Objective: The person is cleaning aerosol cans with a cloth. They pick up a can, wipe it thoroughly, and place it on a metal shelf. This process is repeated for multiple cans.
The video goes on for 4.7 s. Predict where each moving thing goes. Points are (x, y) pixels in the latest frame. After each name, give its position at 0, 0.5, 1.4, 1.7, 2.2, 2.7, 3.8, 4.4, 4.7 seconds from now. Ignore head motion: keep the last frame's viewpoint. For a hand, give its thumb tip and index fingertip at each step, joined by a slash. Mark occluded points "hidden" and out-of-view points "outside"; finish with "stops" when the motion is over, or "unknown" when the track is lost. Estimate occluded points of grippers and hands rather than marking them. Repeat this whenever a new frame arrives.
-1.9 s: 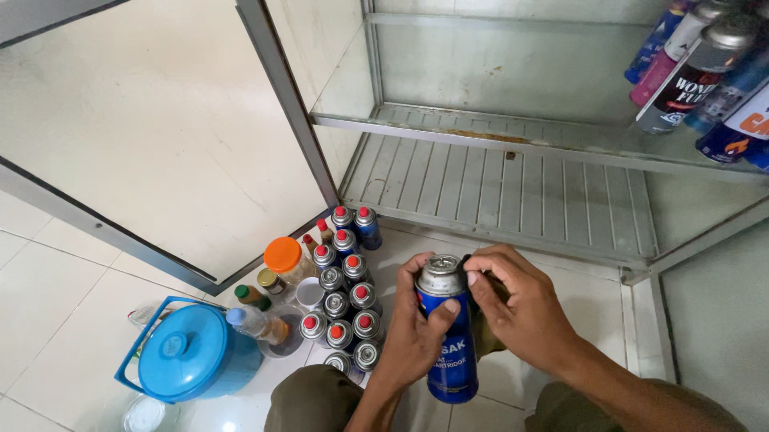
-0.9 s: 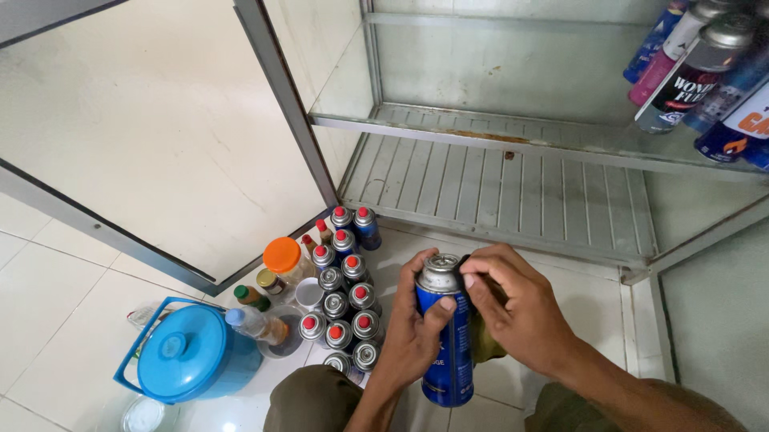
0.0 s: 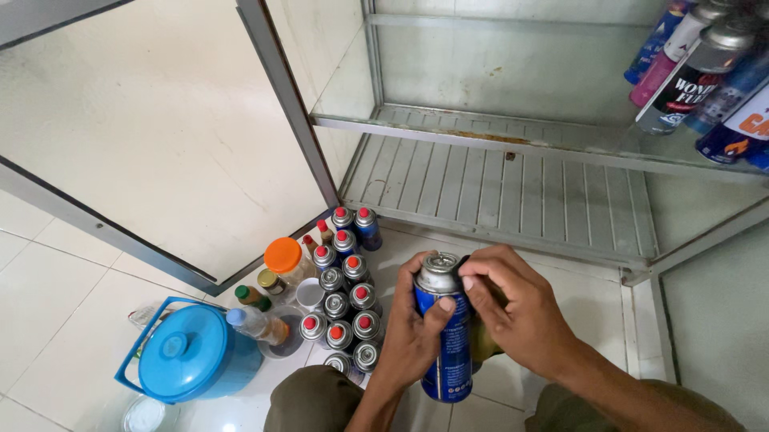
left hand: (451, 299)/(434, 257) (461, 304)/(432, 261) (459, 302)/(435, 260) (451, 298)/(435, 253) (456, 300)/(433, 261) (457, 303)/(428, 259) (428, 287)/(427, 257) (423, 290)/(423, 251) (429, 283)/(428, 249)
right hand: (465, 285)/(462, 273) (466, 287)/(461, 277) (471, 281)/(466, 271) (472, 277)/(466, 267) (474, 276)/(471, 267) (474, 277)/(470, 266) (463, 294)/(458, 282) (466, 279)/(462, 266) (452, 293)/(446, 277)

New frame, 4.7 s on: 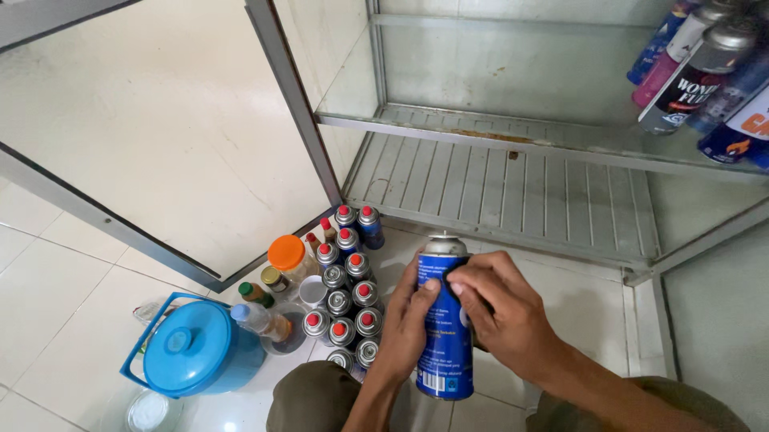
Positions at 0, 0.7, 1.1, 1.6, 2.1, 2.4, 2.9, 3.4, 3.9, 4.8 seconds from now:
blue gas cartridge can: (445, 319) (443, 311) (448, 313) (447, 310) (447, 306) (452, 309) (454, 308) (451, 305) (450, 300) (450, 297)
left hand: (433, 282)/(431, 249) (423, 279)/(436, 248) (436, 288)/(430, 252) (433, 290)/(424, 243) (432, 291)/(432, 250) (443, 292)/(432, 253) (440, 293)/(432, 252) (439, 293)/(428, 247) (432, 294)/(428, 253) (436, 300)/(429, 255)
right hand: (456, 293)/(450, 276) (450, 306)/(441, 290) (472, 275)/(462, 259) (464, 294)/(450, 279) (459, 306)/(445, 288) (478, 267)/(467, 252) (479, 265)/(469, 250) (469, 276)/(458, 261) (460, 293)/(449, 278) (464, 275)/(454, 263)

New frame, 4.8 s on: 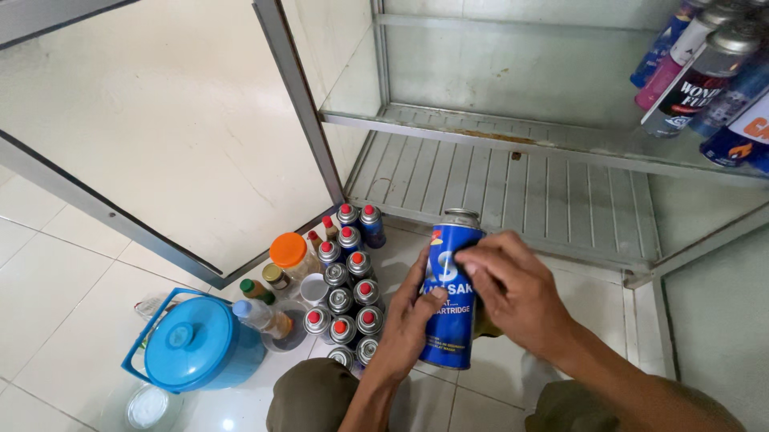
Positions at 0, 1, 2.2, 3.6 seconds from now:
left hand: (438, 295)/(430, 249) (434, 293)/(427, 246) (441, 296)/(429, 241) (457, 301)/(430, 243)
right hand: (466, 269)/(457, 257) (459, 278)/(448, 265) (474, 251)/(466, 236) (482, 245)/(474, 232)

